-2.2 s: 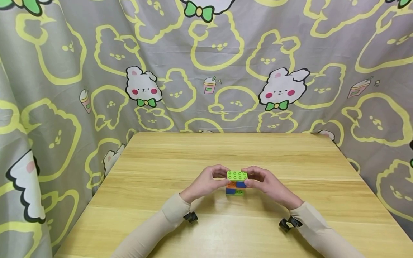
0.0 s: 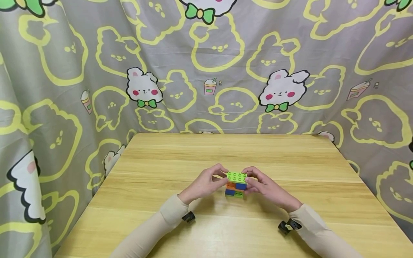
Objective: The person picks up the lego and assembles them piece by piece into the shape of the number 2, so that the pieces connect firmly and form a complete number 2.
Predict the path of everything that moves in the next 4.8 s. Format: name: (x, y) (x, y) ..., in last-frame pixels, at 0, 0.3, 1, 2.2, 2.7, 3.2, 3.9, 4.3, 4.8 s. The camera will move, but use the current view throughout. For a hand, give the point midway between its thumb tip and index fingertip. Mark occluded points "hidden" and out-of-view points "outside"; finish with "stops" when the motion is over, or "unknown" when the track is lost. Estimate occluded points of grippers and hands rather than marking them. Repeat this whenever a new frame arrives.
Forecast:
left hand: (230, 178) (230, 178) (230, 178) (229, 178) (228, 173) (226, 170) (225, 171) (226, 174) (226, 177)

